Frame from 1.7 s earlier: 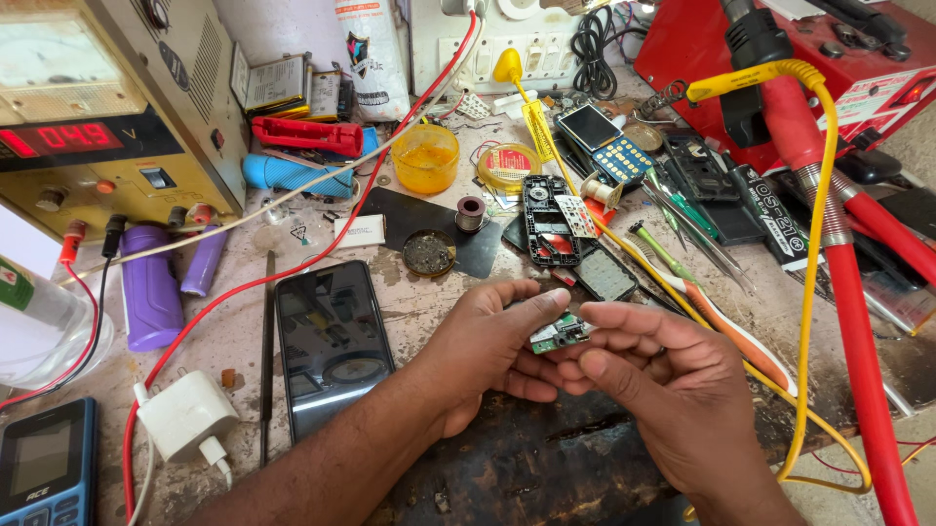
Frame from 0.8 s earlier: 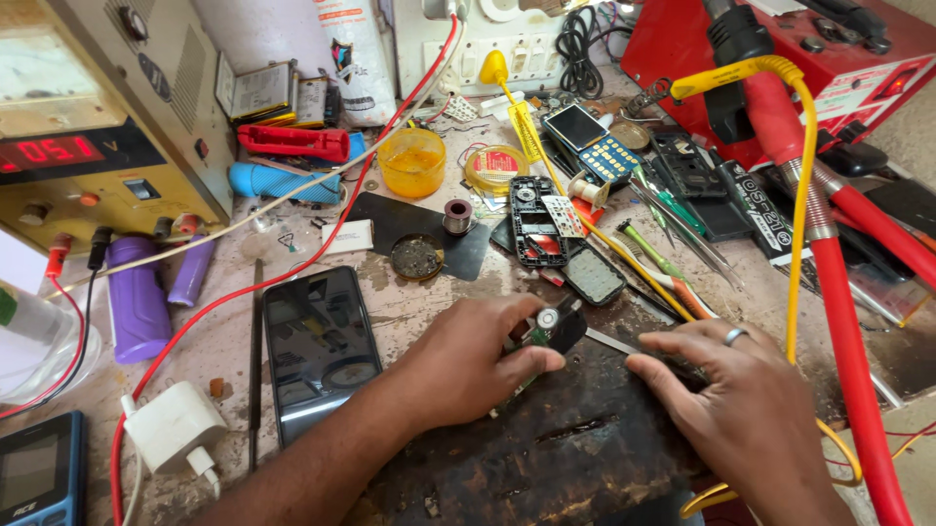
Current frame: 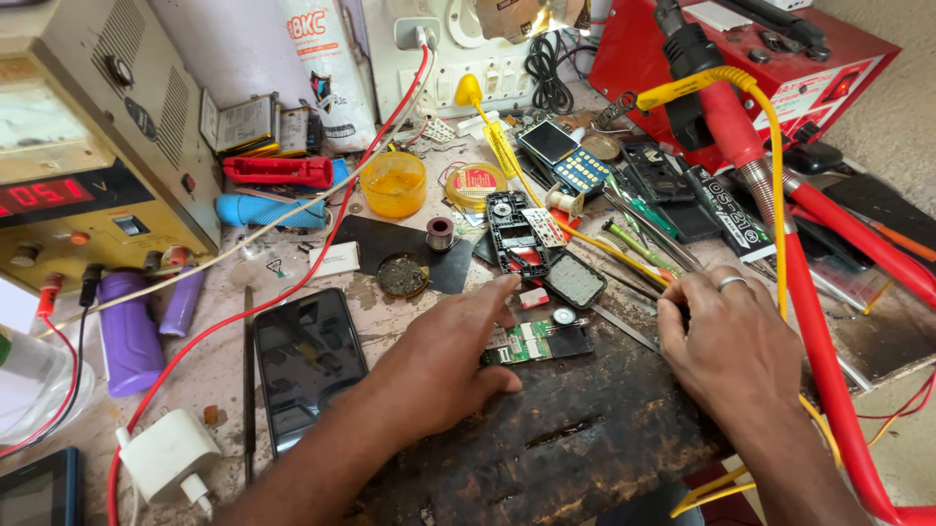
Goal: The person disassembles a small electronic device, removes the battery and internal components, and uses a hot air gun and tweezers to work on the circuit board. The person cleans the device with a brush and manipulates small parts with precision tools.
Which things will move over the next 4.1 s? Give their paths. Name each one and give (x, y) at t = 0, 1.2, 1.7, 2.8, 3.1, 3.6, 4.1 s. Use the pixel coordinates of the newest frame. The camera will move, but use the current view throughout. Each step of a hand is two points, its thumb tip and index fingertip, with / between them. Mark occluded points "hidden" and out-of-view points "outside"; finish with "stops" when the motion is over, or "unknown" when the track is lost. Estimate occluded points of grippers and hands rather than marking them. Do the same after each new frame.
black tweezers: hidden (374, 214) (352, 185) (365, 214) stops
red and black hot air gun: (720, 105) (720, 105) (721, 97) (857, 218) (744, 331) (737, 336) (730, 332)
left hand: (518, 387)/(511, 274) (417, 229)/(406, 211) (386, 207)/(371, 194) (386, 240)/(382, 222) stops
right hand: (667, 298)/(679, 295) (660, 156)/(652, 159) (787, 137)/(720, 149) (829, 277)/(855, 236) (775, 375)/(741, 333) (768, 368)/(742, 347) (768, 369)/(745, 343)

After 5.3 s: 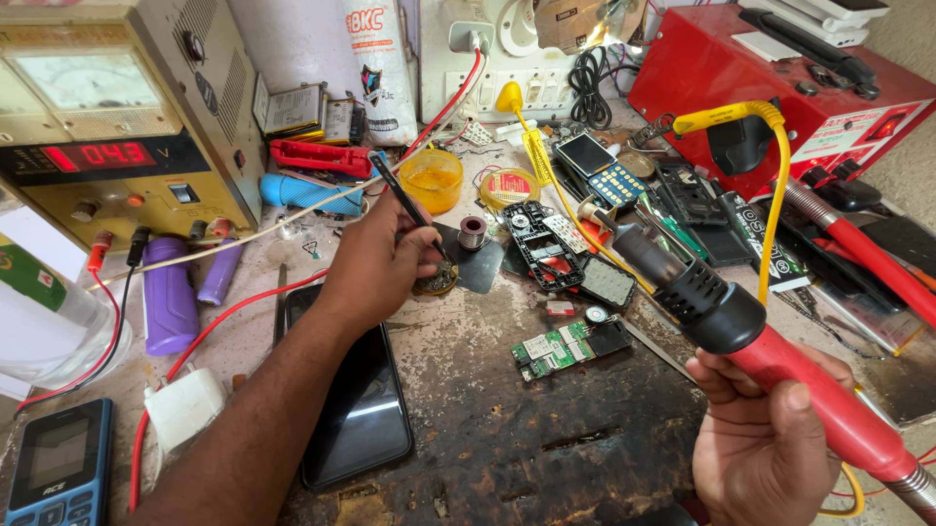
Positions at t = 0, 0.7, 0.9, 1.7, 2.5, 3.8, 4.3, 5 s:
black tweezers: (409, 207) (470, 232) (507, 264) (493, 299) (505, 332) (498, 363) (493, 361) (493, 354)
red and black hot air gun: (765, 355) (788, 346) (821, 351) (778, 308) (615, 231) (591, 252) stops
left hand: (426, 233)/(426, 215) (490, 271)/(494, 251) (532, 309)/(528, 296) (513, 341)/(510, 318) (515, 370)/(512, 351) (514, 391)/(508, 372) (510, 382)/(504, 369) (512, 381)/(500, 363)
right hand: (799, 394)/(780, 366) (832, 391)/(820, 367) (880, 419)/(862, 355) (817, 320)/(846, 237) (642, 213)/(665, 136) (615, 231)/(624, 164) (614, 235)/(634, 160) (611, 232)/(648, 155)

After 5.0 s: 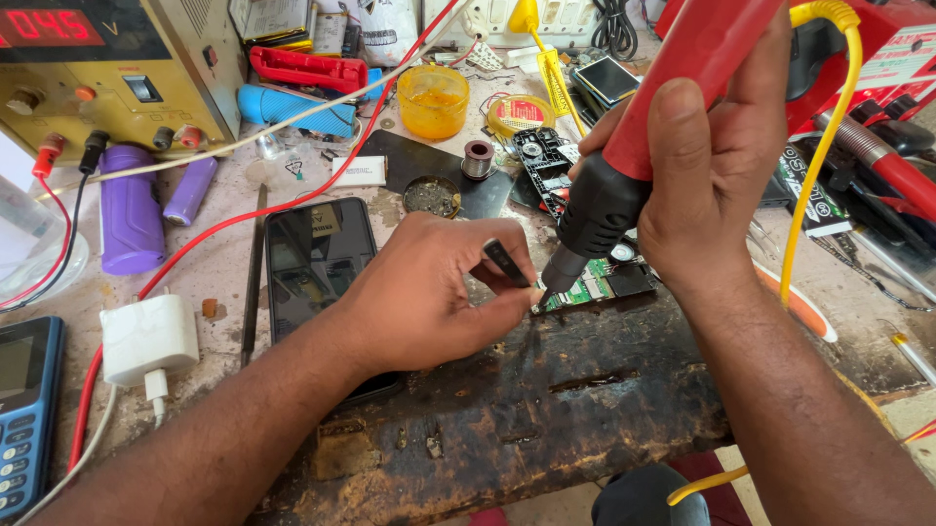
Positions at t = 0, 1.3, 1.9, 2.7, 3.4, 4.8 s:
black tweezers: (510, 267) (519, 288) (518, 308) (508, 294) (507, 296) (497, 305)
left hand: (532, 299)/(517, 279) (540, 310)/(522, 292) (537, 324)/(522, 308) (524, 317)/(509, 302) (531, 320)/(517, 304) (516, 326)/(503, 308)
right hand: (679, 107)/(734, 9) (677, 106)/(717, 16) (681, 109)/(722, 24) (692, 112)/(725, 19) (693, 101)/(719, 27) (680, 113)/(717, 27)

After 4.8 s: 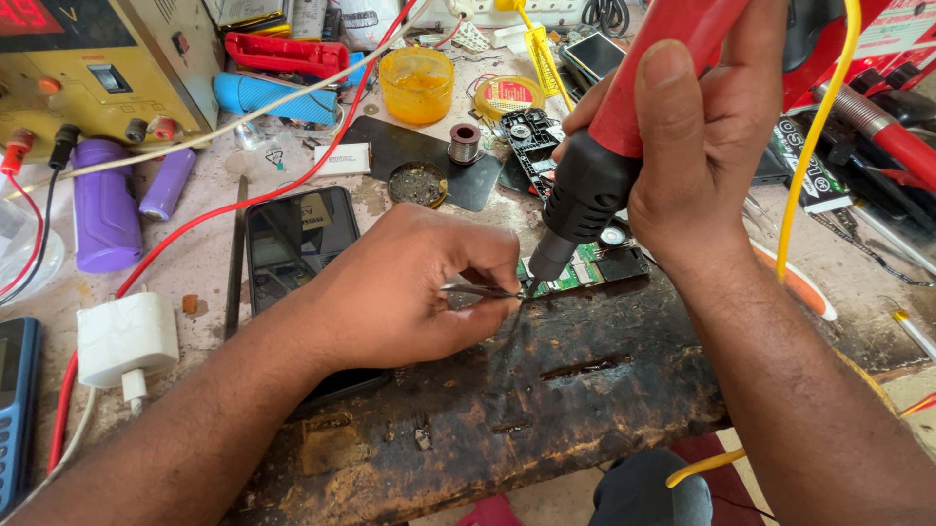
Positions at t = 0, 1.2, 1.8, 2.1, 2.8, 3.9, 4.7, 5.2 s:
black tweezers: (483, 291) (474, 301) (459, 218) (455, 212) (450, 244) stops
red and black hot air gun: (622, 120) (618, 123) (614, 116) (624, 123) (592, 74) (590, 99) (579, 107) (578, 110)
left hand: (502, 312)/(489, 294) (496, 321)/(491, 296) (486, 268)/(476, 252) (486, 255)/(475, 231) (485, 283)/(473, 263) (483, 279)/(471, 258) (484, 280)/(472, 262) (485, 283)/(476, 268)
right hand: (666, 80)/outside (661, 78)/outside (676, 101)/outside (683, 83)/outside (636, 42)/outside (632, 64)/outside (621, 84)/outside (620, 84)/outside

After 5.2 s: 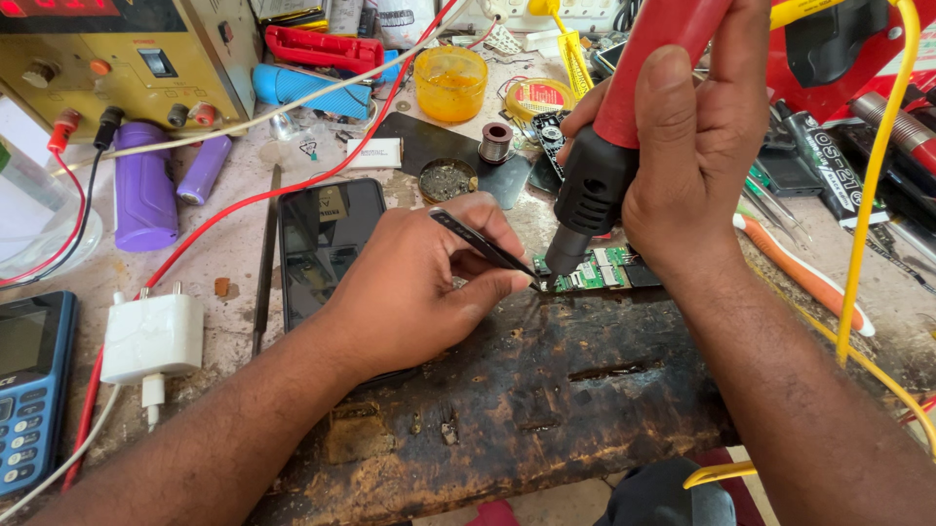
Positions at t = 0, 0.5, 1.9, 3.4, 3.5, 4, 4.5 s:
black tweezers: (484, 245) (484, 243) (482, 240) (477, 224) stops
left hand: (517, 282)/(508, 267) (515, 282)/(507, 263) (513, 276)/(501, 261) (514, 260)/(499, 268) (514, 260)/(499, 266) (514, 259)/(499, 264) (506, 265)/(487, 246)

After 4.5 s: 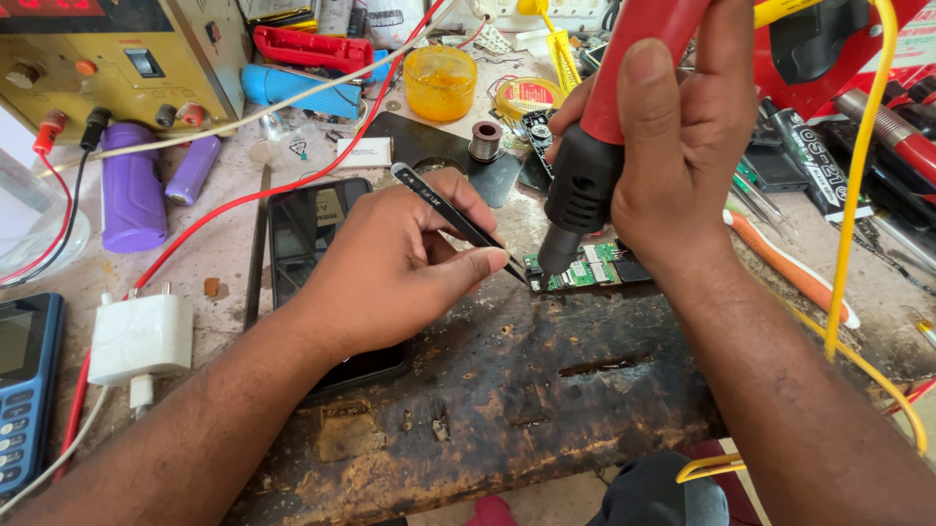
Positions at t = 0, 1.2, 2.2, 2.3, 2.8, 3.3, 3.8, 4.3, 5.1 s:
black tweezers: (459, 221) (467, 230) (466, 231) (465, 229) (462, 221) (458, 223) (422, 209) (416, 217) (445, 233)
black smartphone: (314, 260) (314, 260) (314, 260) (314, 260) (314, 260) (314, 260) (336, 314) (326, 314) (309, 281)
left hand: (492, 265)/(473, 245) (502, 271)/(491, 251) (500, 272)/(487, 263) (496, 268)/(485, 266) (494, 265)/(479, 244) (490, 267)/(474, 243) (458, 249)/(445, 234) (455, 261)/(441, 254) (479, 262)/(474, 242)
right hand: (645, 73)/outside (639, 94)/outside (640, 89)/outside (638, 88)/outside (638, 88)/outside (638, 90)/outside (635, 86)/outside (635, 86)/outside (642, 89)/outside

